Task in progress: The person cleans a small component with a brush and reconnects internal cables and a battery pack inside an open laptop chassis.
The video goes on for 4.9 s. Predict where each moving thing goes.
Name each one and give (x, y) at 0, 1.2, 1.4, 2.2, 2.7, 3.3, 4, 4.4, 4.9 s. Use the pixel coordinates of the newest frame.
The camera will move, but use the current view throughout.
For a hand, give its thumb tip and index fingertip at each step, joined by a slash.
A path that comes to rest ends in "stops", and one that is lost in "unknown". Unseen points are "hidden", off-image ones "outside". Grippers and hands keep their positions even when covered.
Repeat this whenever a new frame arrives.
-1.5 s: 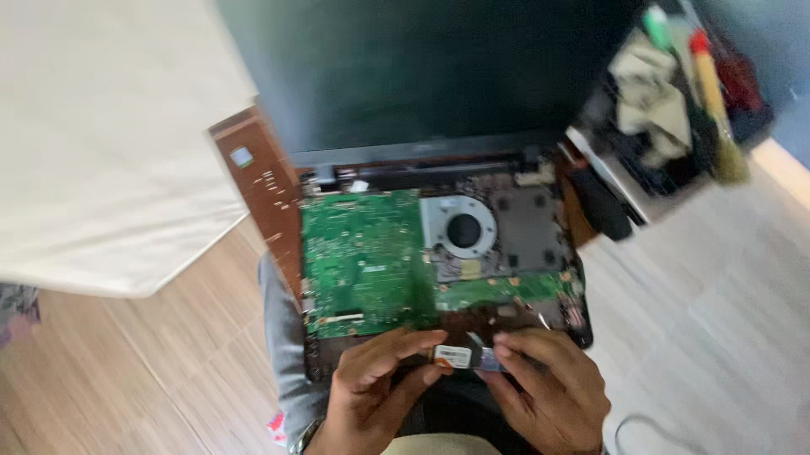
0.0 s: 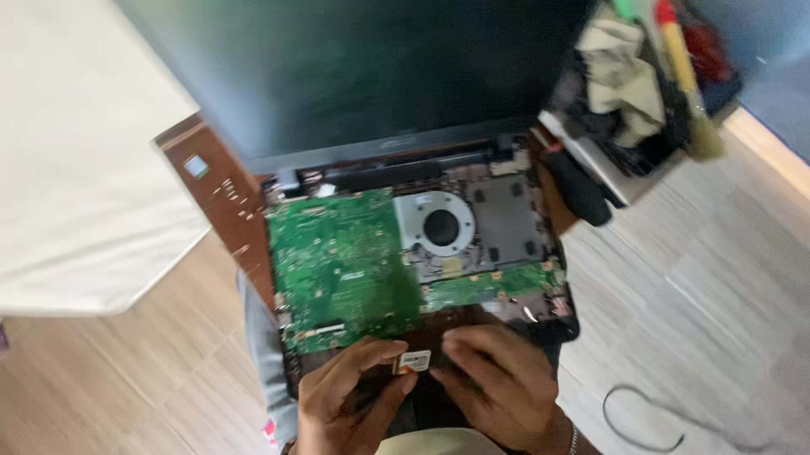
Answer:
M.2 SSD stick: (428, 360) (418, 369) (424, 377) (446, 398) (464, 377) (470, 366) (472, 326) (470, 270) (463, 295)
left hand: (413, 374)/(404, 349) (409, 385)/(393, 344) (414, 384)/(400, 347) (438, 395)/(433, 374) (454, 404)/(441, 378) (478, 400)/(454, 381) (451, 352)/(438, 319) (397, 300)/(380, 273) (436, 313)/(430, 295)
right hand: (437, 368)/(447, 345) (438, 383)/(442, 354) (451, 403)/(445, 373) (460, 419)/(456, 409) (485, 385)/(491, 348) (484, 378)/(486, 323) (480, 337)/(485, 306) (476, 280)/(474, 259) (477, 309)/(463, 278)

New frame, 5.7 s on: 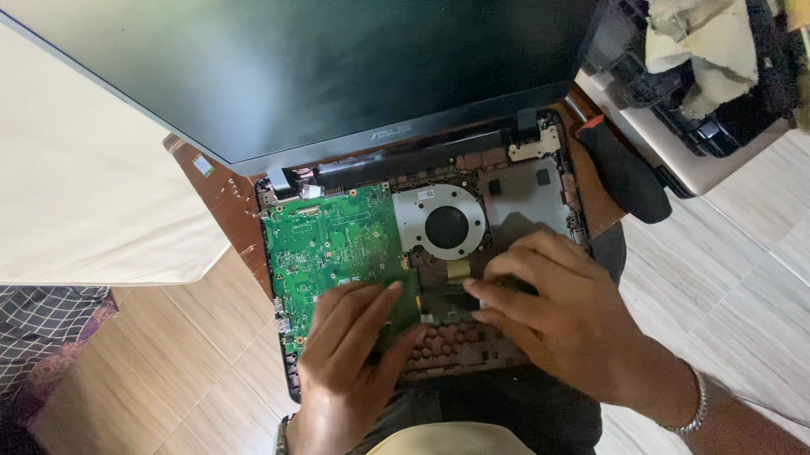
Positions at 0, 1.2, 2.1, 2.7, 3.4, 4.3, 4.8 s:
M.2 SSD stick: (458, 300) (458, 276) (455, 277) (452, 277) (460, 277) (462, 270) (453, 270)
left hand: (421, 323)/(399, 290) (400, 308)/(396, 296) (403, 308)/(400, 298) (404, 311)/(402, 303) (486, 340)/(485, 282) (502, 339)/(490, 276) (498, 341)/(493, 272)
right hand: (472, 308)/(468, 282) (472, 285)/(464, 258) (469, 286)/(458, 270) (466, 289)/(460, 269) (529, 304)/(522, 278) (526, 294)/(520, 276) (523, 297)/(516, 280)

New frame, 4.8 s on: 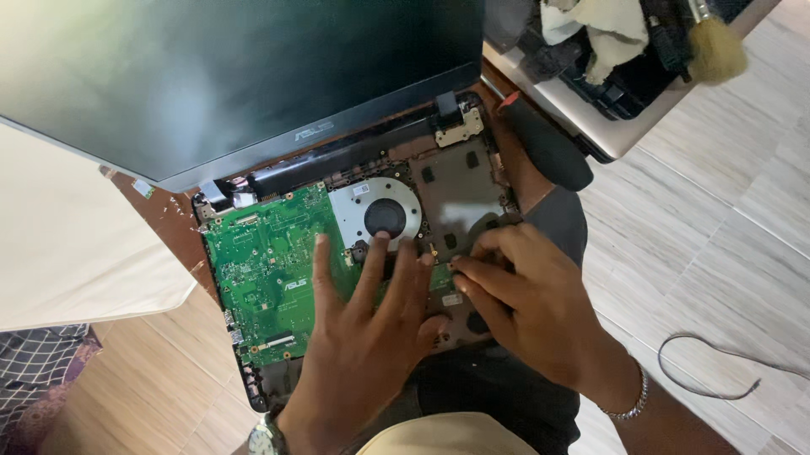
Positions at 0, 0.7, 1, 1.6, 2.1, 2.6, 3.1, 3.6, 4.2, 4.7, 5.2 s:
left hand: (447, 324)/(431, 257) (444, 322)/(431, 257) (445, 323)/(434, 259) (448, 324)/(434, 259) (444, 323)/(433, 254) (446, 323)/(433, 257) (447, 326)/(428, 259) (341, 324)/(314, 284) (252, 350)/(196, 282) (283, 342)/(202, 285) (266, 341)/(212, 306)
right hand: (460, 277)/(453, 262) (460, 281)/(443, 267) (467, 288)/(441, 266) (454, 280)/(442, 264) (459, 280)/(444, 268) (460, 285)/(447, 272) (473, 285)/(459, 270) (540, 275)/(536, 241) (494, 295)/(477, 258) (483, 297)/(467, 261) (546, 269)/(533, 261)

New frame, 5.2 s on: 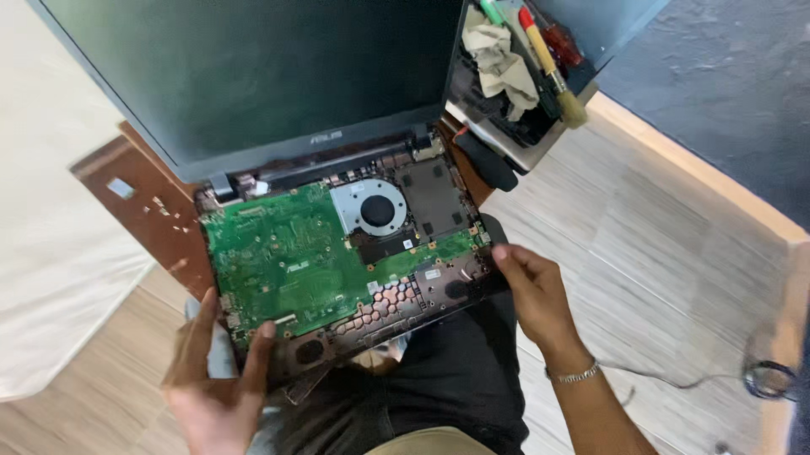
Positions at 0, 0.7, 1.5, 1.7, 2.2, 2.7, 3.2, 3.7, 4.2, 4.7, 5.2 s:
display cable with white-tabbed connector: (258, 188) (258, 188) (258, 188) (262, 190) (199, 184) (237, 197) (247, 198) (248, 198) (240, 201) stops
left hand: (268, 325)/(214, 291) (260, 327)/(270, 310) (259, 220)/(235, 195) (255, 195)/(249, 189) (202, 195)/(198, 194) (225, 204)/(225, 198) (239, 208)/(222, 189) (238, 204)/(221, 189) (202, 204)/(201, 197) (197, 213)/(223, 194) (202, 214)/(224, 195)
right hand: (497, 250)/(485, 250) (502, 241)/(497, 244) (401, 276)/(402, 251) (389, 278)/(394, 254) (326, 208)/(307, 186) (241, 197)/(225, 191) (254, 191)/(243, 189) (248, 191)/(235, 189) (243, 189)/(237, 197) (247, 199)/(241, 194) (240, 197)/(231, 184)

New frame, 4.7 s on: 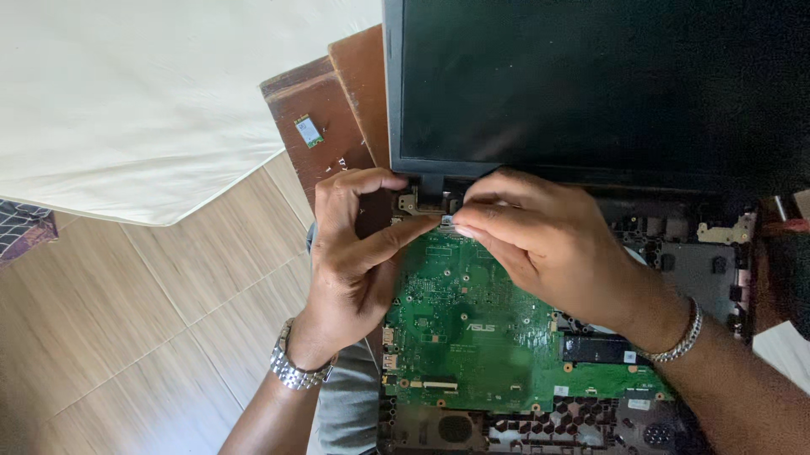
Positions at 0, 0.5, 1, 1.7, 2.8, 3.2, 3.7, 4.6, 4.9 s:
left hand: (395, 224)/(438, 216) (400, 227)/(437, 216) (402, 225)/(435, 216) (412, 229)/(438, 221) (389, 229)/(427, 220) (396, 228)/(437, 223) (391, 229)/(432, 218) (404, 230)/(438, 219) (407, 234)/(437, 218)
right hand: (460, 228)/(456, 219) (456, 226)/(453, 207) (458, 222)/(458, 209) (464, 226)/(455, 222) (456, 227)/(449, 221) (451, 226)/(448, 217) (455, 225)/(446, 207) (456, 223)/(461, 199) (456, 220)/(461, 203)

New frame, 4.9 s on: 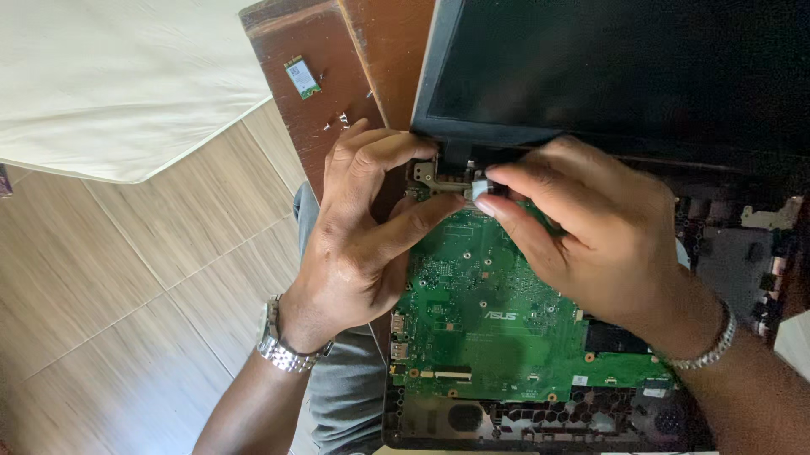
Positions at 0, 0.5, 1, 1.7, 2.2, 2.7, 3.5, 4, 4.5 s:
left hand: (430, 214)/(465, 195) (429, 212)/(465, 195) (429, 205)/(461, 183) (424, 208)/(463, 192) (431, 206)/(465, 194) (426, 205)/(463, 191) (440, 208)/(465, 196) stops
right hand: (484, 197)/(491, 177) (497, 199)/(483, 186) (488, 200)/(487, 190) (500, 195)/(488, 193) (490, 190)/(488, 196) (485, 187)/(491, 198) (495, 191)/(486, 202) (495, 184)/(489, 198) (493, 187)/(483, 200)

